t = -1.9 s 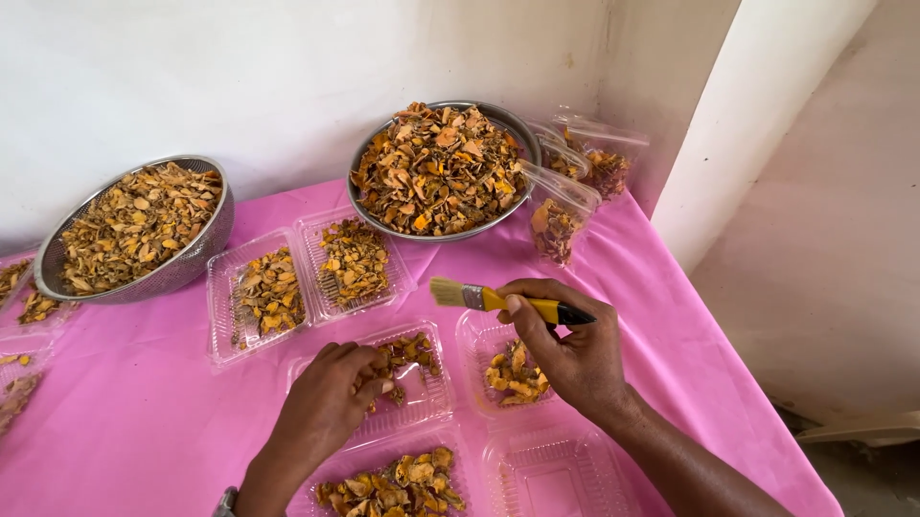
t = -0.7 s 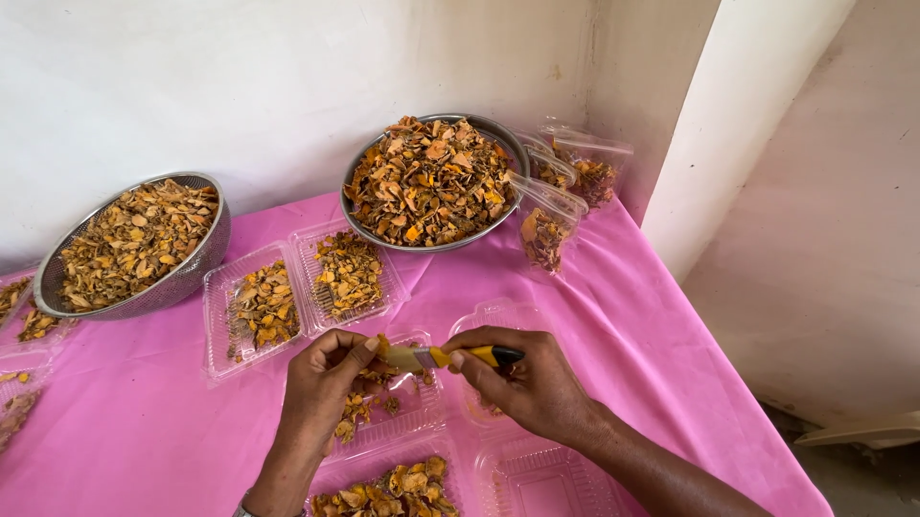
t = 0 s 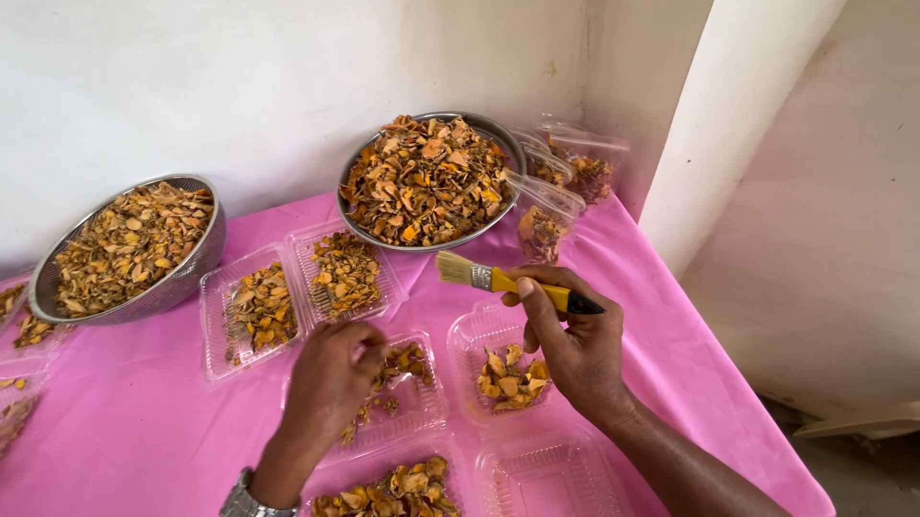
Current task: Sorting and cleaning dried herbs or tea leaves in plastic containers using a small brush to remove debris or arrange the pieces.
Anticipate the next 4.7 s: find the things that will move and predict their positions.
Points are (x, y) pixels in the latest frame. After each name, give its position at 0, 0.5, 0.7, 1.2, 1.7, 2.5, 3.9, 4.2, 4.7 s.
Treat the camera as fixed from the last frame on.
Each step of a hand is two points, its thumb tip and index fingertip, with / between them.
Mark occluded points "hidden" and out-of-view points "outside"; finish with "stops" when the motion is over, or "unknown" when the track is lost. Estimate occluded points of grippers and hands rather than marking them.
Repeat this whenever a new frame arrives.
small brush with yellow and black handle: (515, 284) (483, 316) (438, 362) (434, 375) (451, 348) (487, 303) (435, 360) (448, 365) (455, 346)
left hand: (383, 356)/(392, 352) (377, 375)/(379, 370) (379, 366)/(379, 364) (372, 360)/(376, 356) (379, 367)/(384, 362) (398, 368)/(413, 354) (389, 356)/(395, 365) (384, 358)/(387, 354) (392, 366)/(393, 363)
right hand: (527, 287)/(511, 277) (490, 322)/(475, 314) (450, 374)/(435, 355) (445, 387)/(431, 365) (465, 352)/(452, 338) (496, 307)/(484, 291) (449, 374)/(436, 353) (457, 369)/(445, 354) (462, 351)/(452, 340)

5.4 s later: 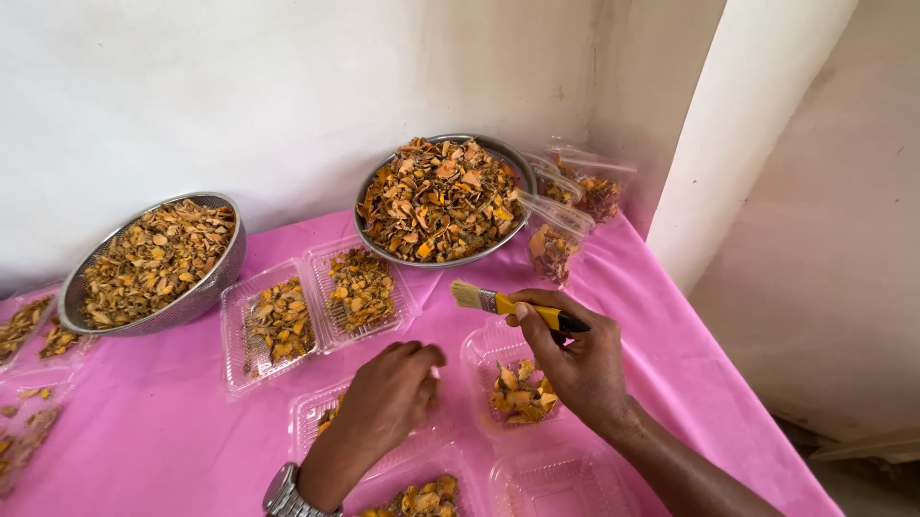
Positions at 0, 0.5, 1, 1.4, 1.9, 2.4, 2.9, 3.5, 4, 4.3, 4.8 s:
small brush with yellow and black handle: (517, 307) (489, 342) (471, 370) (457, 377) (524, 298) (513, 310) (461, 371) (483, 350) (522, 303) (508, 322) (473, 352)
dried orange herb piece: hidden (416, 381) (397, 381) (388, 374) hidden hidden hidden hidden hidden hidden hidden
left hand: (434, 383)/(443, 376) (414, 394)/(414, 380) (390, 381)/(396, 368) (387, 387)/(391, 368) (467, 372)/(469, 368) (400, 376)/(410, 365) (407, 377)/(410, 377) (403, 383)/(408, 383) (423, 367)/(431, 365) (421, 373)/(425, 376) (392, 357)/(396, 346)
right hand: (519, 312)/(513, 294) (496, 344)/(481, 329) (481, 373)/(465, 357) (478, 377)/(462, 366) (530, 305)/(520, 290) (519, 315)/(511, 298) (476, 369)/(463, 356) (491, 349)/(480, 344) (528, 304)/(516, 294) (507, 323)/(497, 313) (479, 362)/(463, 346)

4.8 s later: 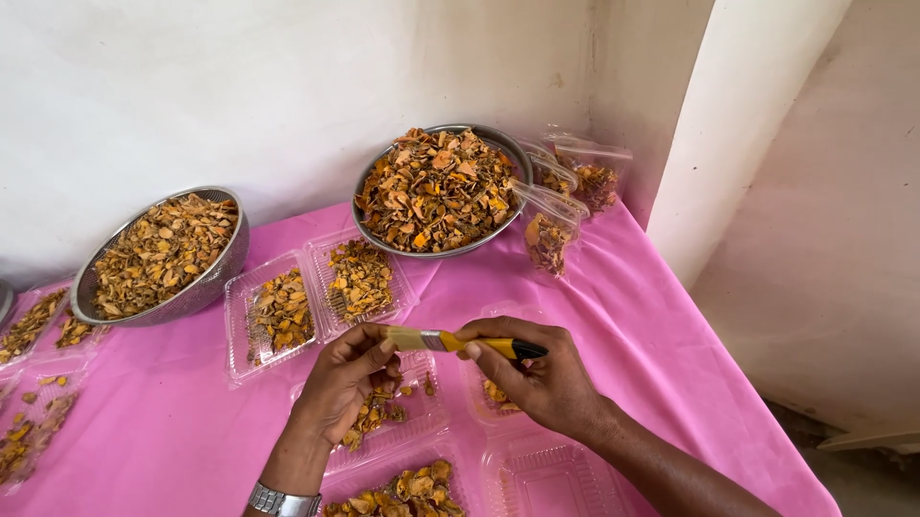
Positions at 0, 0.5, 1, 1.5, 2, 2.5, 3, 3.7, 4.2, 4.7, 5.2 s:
small brush with yellow and black handle: (463, 343) (473, 338) (515, 288) (488, 321) (455, 354) (514, 300) (503, 308) (457, 356) (432, 389) (429, 387) (444, 388)
left hand: (389, 349)/(393, 337) (398, 350)/(395, 342) (477, 357)/(484, 343) (417, 382)/(423, 388) (392, 344)/(399, 346) (440, 342)/(443, 347) (378, 385)/(389, 372) (382, 378)/(399, 371) (386, 375)/(395, 372) (391, 377)/(402, 370) (380, 374)/(388, 367)
right hand: (468, 353)/(454, 337) (477, 345)/(462, 331) (521, 292)/(511, 278) (490, 323)/(481, 311) (463, 361)/(453, 349) (519, 305)/(505, 294) (507, 312)/(498, 298) (459, 365)/(447, 349) (443, 399)/(427, 381) stops

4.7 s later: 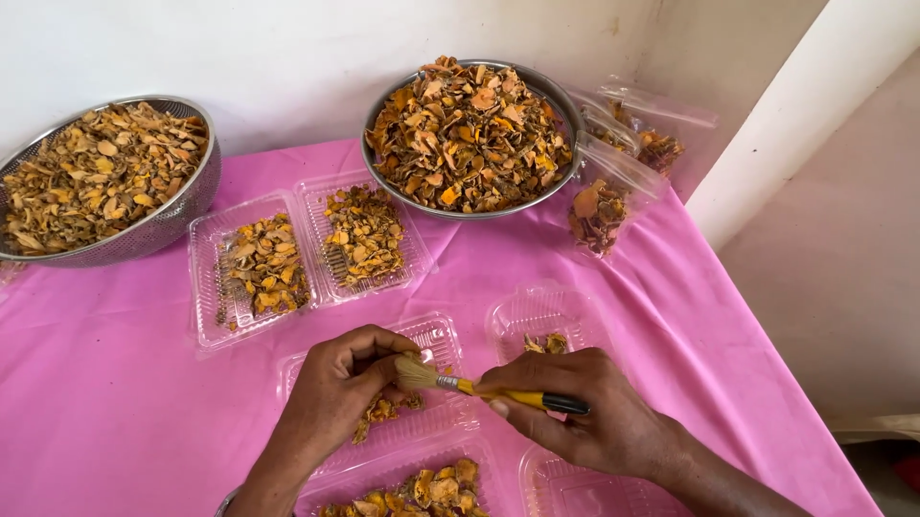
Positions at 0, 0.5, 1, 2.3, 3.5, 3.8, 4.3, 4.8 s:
small brush with yellow and black handle: (483, 389) (507, 393) (507, 393) (562, 320) (538, 328) (592, 284) (580, 299) (568, 308)
left hand: (408, 360)/(420, 352) (392, 355)/(402, 347) (391, 353)/(400, 351) (415, 369)/(423, 372) (395, 367)/(399, 353) (490, 359)/(495, 351) (395, 355)/(407, 348) (389, 360)/(397, 368)
right hand: (505, 403)/(482, 380) (513, 402)/(491, 384) (518, 399)/(494, 383) (565, 335)/(542, 310) (543, 343)/(526, 320) (600, 296)/(580, 273) (584, 310)/(568, 286) (571, 317)/(553, 296)

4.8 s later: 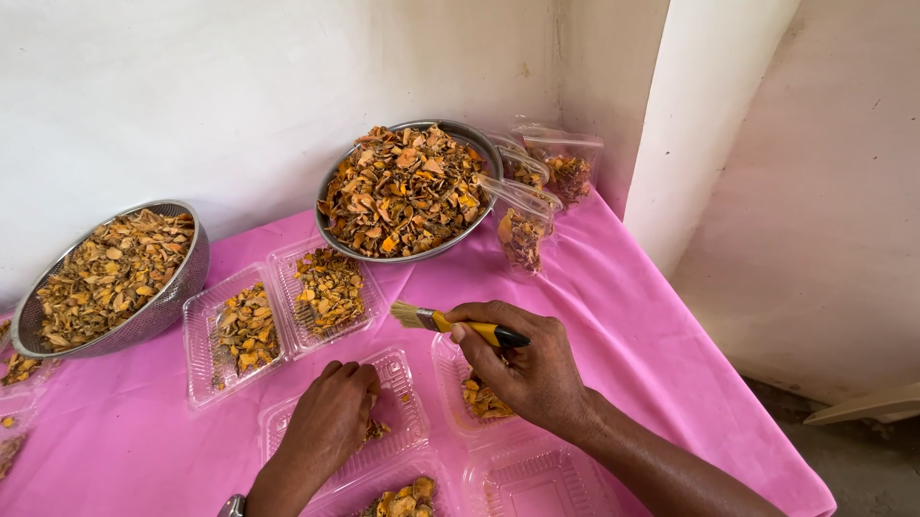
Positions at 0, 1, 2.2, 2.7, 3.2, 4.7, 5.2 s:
small brush with yellow and black handle: (457, 325) (440, 362) (450, 340) (463, 332) (454, 337) (467, 314) (460, 317)
left hand: (364, 396)/(372, 402) (364, 394)/(368, 392) (409, 386)/(414, 377) (413, 372)/(417, 366) (324, 434)/(355, 407) (404, 366)/(407, 367) (324, 415)/(338, 414)
right hand: (456, 331)/(447, 316) (438, 366)/(427, 356) (449, 360)/(447, 337) (459, 353)/(456, 329) (454, 354)/(447, 332) (472, 329)/(460, 308) (467, 332)/(456, 304)

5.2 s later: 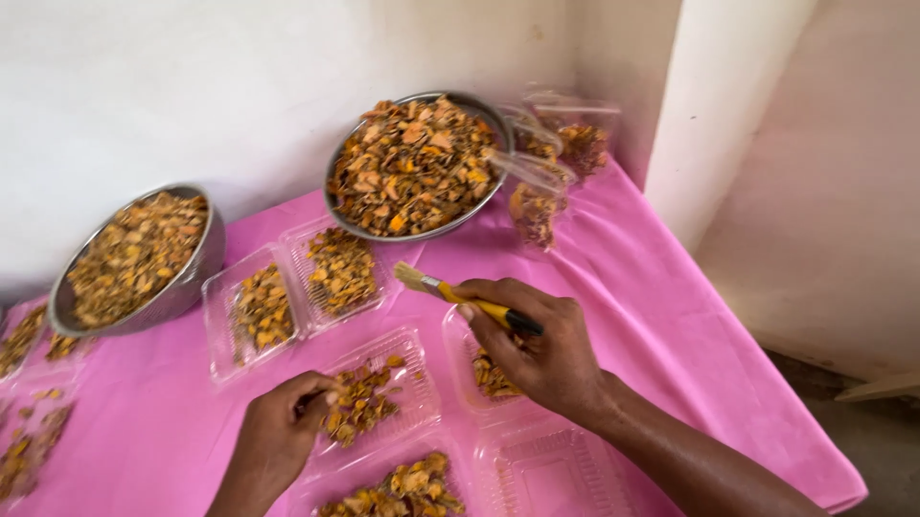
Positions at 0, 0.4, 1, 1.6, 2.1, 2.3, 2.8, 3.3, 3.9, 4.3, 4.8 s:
small brush with yellow and black handle: (463, 299) (466, 299) (473, 292) (461, 306) (410, 378) (416, 379) (445, 341) (492, 285) (466, 311) (420, 374) (459, 310)
dried orange herb piece: hidden hidden hidden hidden (360, 378) (358, 362) (370, 353) hidden hidden hidden hidden
dried orange herb piece: hidden hidden hidden hidden hidden hidden hidden hidden (338, 412) (350, 369) (377, 360)
left hand: (335, 392)/(348, 390) (386, 367)/(397, 359) (434, 349)/(440, 320) (309, 422)/(309, 412) (350, 384)/(352, 385) (349, 369)/(352, 369) (365, 358)/(369, 356) (380, 378)/(379, 390) (334, 412)/(342, 415) (339, 371)/(352, 368) (370, 367)/(379, 359)
right hand: (469, 314)/(459, 285) (468, 315)/(459, 288) (475, 307)/(468, 280) (463, 321)/(454, 294) (421, 394)/(401, 370) (426, 390)/(408, 371) (455, 336)/(440, 332) (496, 286)/(485, 271) (465, 318)/(454, 304) (430, 381)/(409, 366) (466, 315)/(454, 304)

